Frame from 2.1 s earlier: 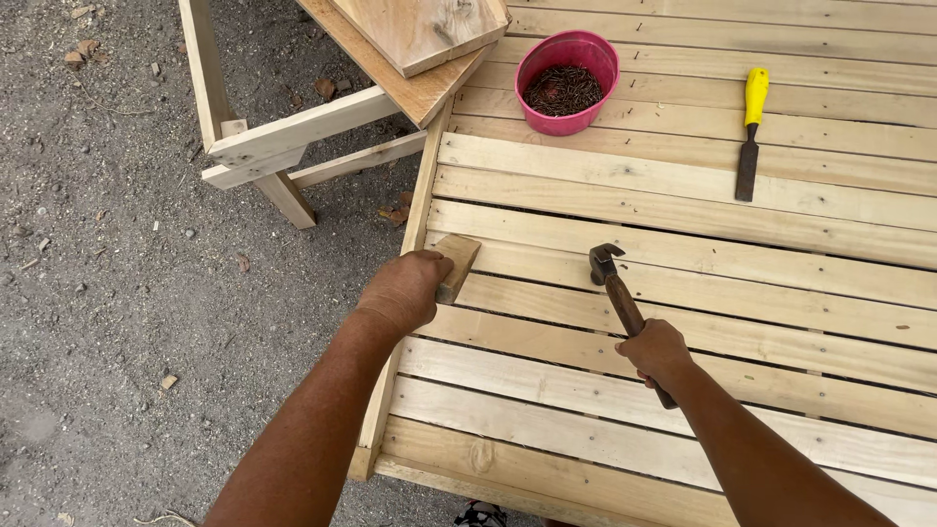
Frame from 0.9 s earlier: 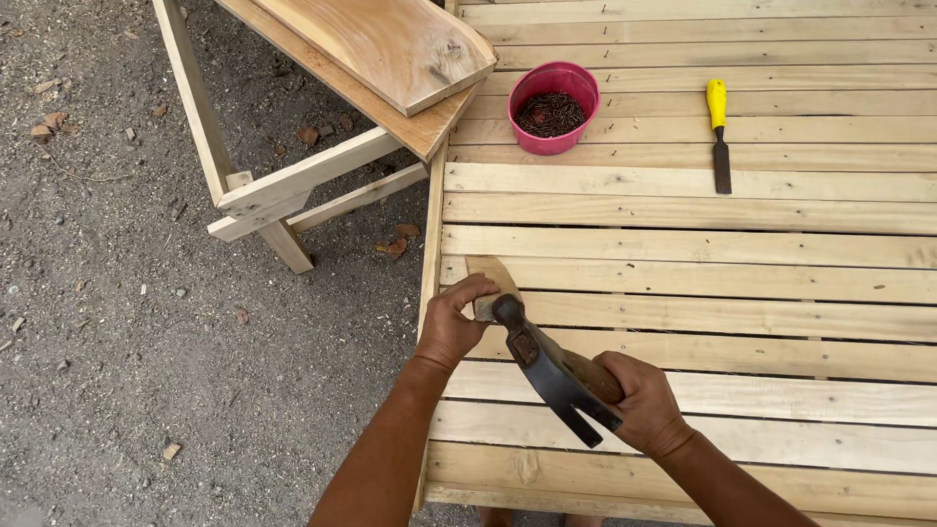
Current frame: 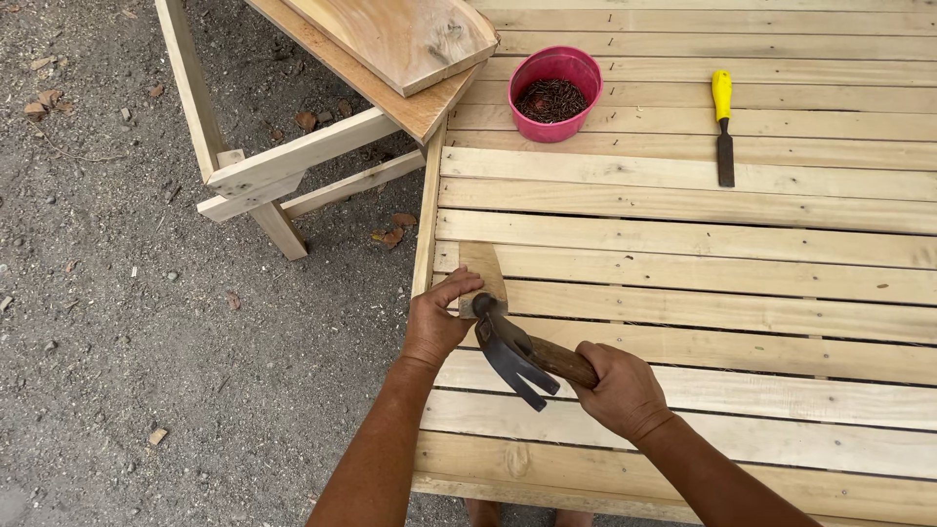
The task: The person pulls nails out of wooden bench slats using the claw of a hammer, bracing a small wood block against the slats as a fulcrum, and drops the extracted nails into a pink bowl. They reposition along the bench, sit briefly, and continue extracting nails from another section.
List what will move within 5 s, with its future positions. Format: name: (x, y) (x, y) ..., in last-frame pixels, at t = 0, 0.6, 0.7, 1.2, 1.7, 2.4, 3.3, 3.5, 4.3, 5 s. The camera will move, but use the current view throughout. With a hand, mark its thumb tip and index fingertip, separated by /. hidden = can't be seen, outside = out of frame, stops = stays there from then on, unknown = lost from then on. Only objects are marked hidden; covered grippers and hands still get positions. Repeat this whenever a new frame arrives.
claw hammer with wooden handle: (539, 356) (538, 330) (542, 323) (553, 306) (547, 232) (540, 242) (527, 272) (546, 226) (533, 288) (562, 305)
small wooden wedge block: (482, 280) (479, 274) (476, 271) (481, 254) (506, 211) (492, 209) (489, 211) (492, 212) (516, 224) (460, 223)
left hand: (487, 311)/(483, 283) (486, 306)/(486, 271) (488, 296)/(485, 261) (495, 275)/(495, 244) (496, 229)/(521, 171) (492, 228)/(510, 183) (490, 228)/(510, 183) (488, 230)/(509, 185) (505, 246)/(521, 219) (457, 244)/(465, 205)
right hand: (573, 383)/(583, 375) (565, 367)/(577, 362) (556, 357)/(571, 354) (559, 349)/(574, 353) (528, 272)/(547, 261) (523, 271)/(538, 264) (512, 305)/(525, 302) (532, 262)/(547, 257) (506, 309)/(517, 316) (537, 343)/(553, 344)

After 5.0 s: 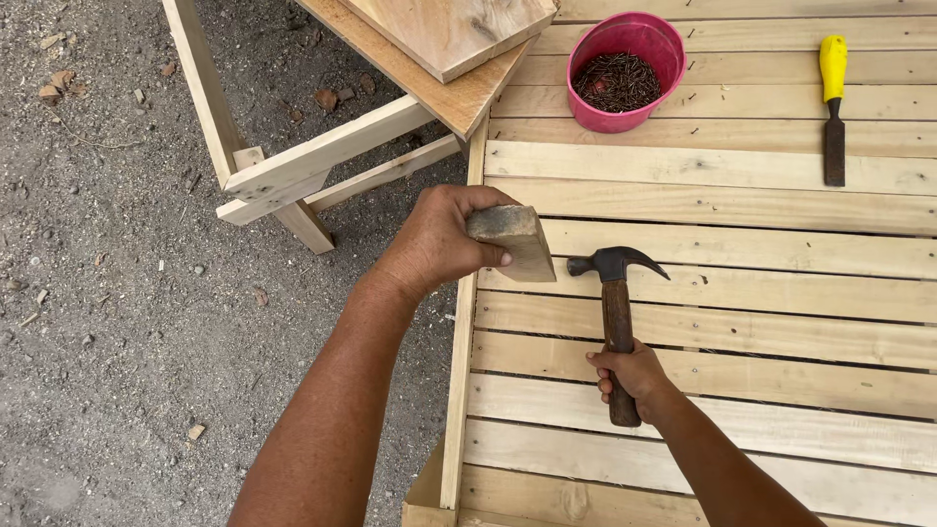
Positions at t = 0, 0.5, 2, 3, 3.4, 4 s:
claw hammer with wooden handle: (616, 315) (615, 314) (570, 272) (670, 321) (732, 346) (738, 330)
small wooden wedge block: (514, 242) (487, 246) (510, 230) (583, 199) (676, 223) (706, 249)
left hand: (511, 268)/(519, 220) (487, 271)/(493, 228) (506, 265)/(519, 220) (578, 231)/(583, 180) (672, 252)/(678, 208) (703, 282)/(715, 240)
right hand: (587, 356)/(605, 358) (585, 356)/(603, 357) (547, 321)/(564, 319) (638, 359)/(656, 363) (696, 386)/(715, 390) (722, 377)/(735, 369)

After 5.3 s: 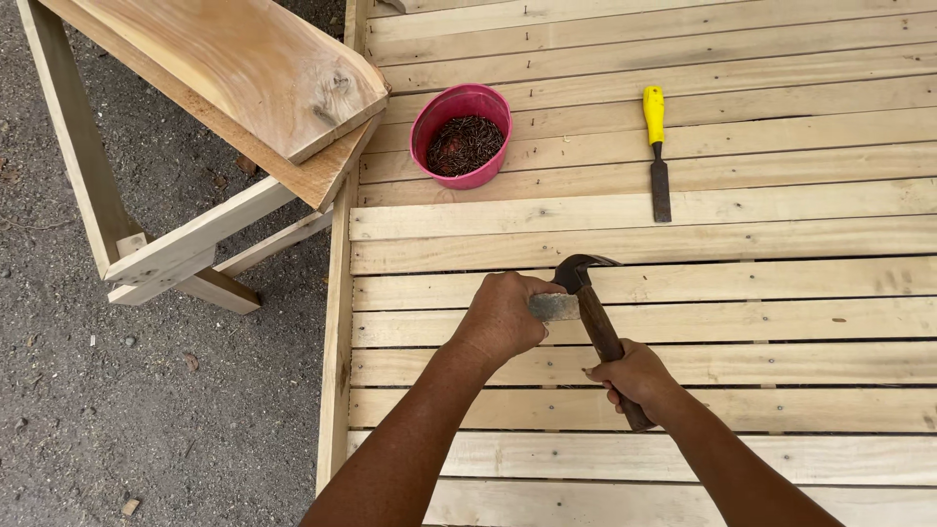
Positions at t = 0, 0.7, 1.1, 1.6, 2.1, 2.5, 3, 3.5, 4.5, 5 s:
claw hammer with wooden handle: (599, 325) (616, 319) (606, 220) (597, 297) (615, 311) (615, 312) (614, 312) (606, 307) (620, 329) (562, 380)
small wooden wedge block: (552, 306) (502, 281) (510, 281) (500, 283) (483, 238) (481, 227) (470, 256) (469, 292) (484, 274) (492, 263)
left hand: (533, 333)/(565, 295) (495, 304)/(516, 266) (492, 305)/(524, 268) (487, 310)/(509, 270) (477, 269)/(485, 228) (473, 258)/(488, 217) (458, 283)/(476, 243) (439, 340)/(473, 301) (470, 302)/(484, 270) (496, 296)/(495, 260)
right hand: (590, 372)/(604, 367) (602, 366)/(618, 361) (560, 276)/(578, 276) (580, 345)/(595, 340) (594, 357)/(608, 354) (594, 358)/(608, 355) (594, 357)/(609, 355) (589, 349)/(605, 344) (590, 363)/(598, 357) (568, 396)/(589, 365)

